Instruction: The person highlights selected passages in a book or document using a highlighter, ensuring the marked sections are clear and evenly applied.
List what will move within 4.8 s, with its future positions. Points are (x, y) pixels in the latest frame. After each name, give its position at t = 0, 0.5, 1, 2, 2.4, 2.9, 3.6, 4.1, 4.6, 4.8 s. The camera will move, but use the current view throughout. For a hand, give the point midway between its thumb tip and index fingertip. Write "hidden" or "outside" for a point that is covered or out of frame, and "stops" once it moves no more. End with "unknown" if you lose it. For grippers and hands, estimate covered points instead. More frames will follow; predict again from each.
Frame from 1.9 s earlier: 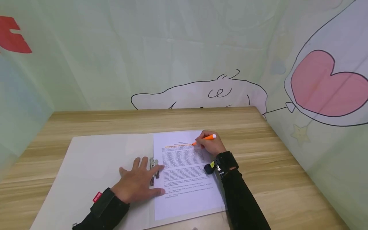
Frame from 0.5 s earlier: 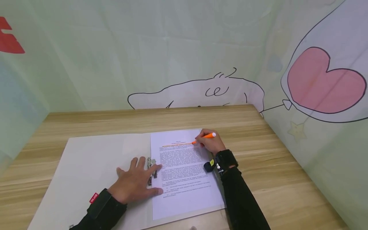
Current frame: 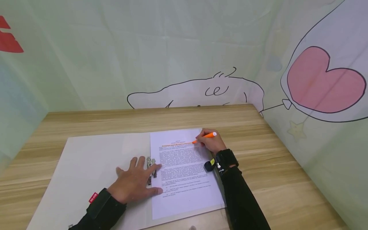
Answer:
orange highlighter: (205, 137) (206, 137) (208, 137) (209, 137) (214, 135) (201, 128) (172, 141) stops
right hand: (190, 138) (192, 138) (193, 138) (195, 138) (198, 135) (184, 130) (158, 144) stops

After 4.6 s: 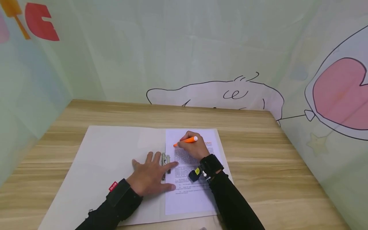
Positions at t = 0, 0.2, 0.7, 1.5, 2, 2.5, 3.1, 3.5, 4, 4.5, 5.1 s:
orange highlighter: (186, 142) (186, 142) (186, 142) (187, 142) (188, 141) (189, 141) (190, 141) (190, 141) (191, 141) stops
right hand: (173, 143) (174, 143) (174, 143) (176, 143) (176, 143) (177, 142) (178, 142) (178, 142) (179, 142) stops

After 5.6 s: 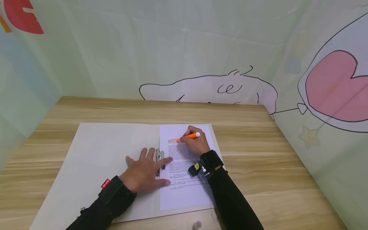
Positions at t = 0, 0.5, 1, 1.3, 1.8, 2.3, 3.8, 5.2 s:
orange highlighter: (189, 137) (190, 137) (191, 137) (192, 137) (193, 137) (193, 137) (197, 136) (200, 137)
right hand: (177, 138) (178, 138) (179, 138) (180, 138) (181, 138) (182, 138) (185, 137) (188, 139)

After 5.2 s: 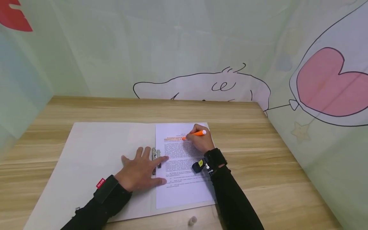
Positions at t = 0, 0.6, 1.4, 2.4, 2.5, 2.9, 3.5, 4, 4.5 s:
right hand: (183, 137) (183, 136) (184, 136) (186, 135) (187, 135) (187, 135) stops

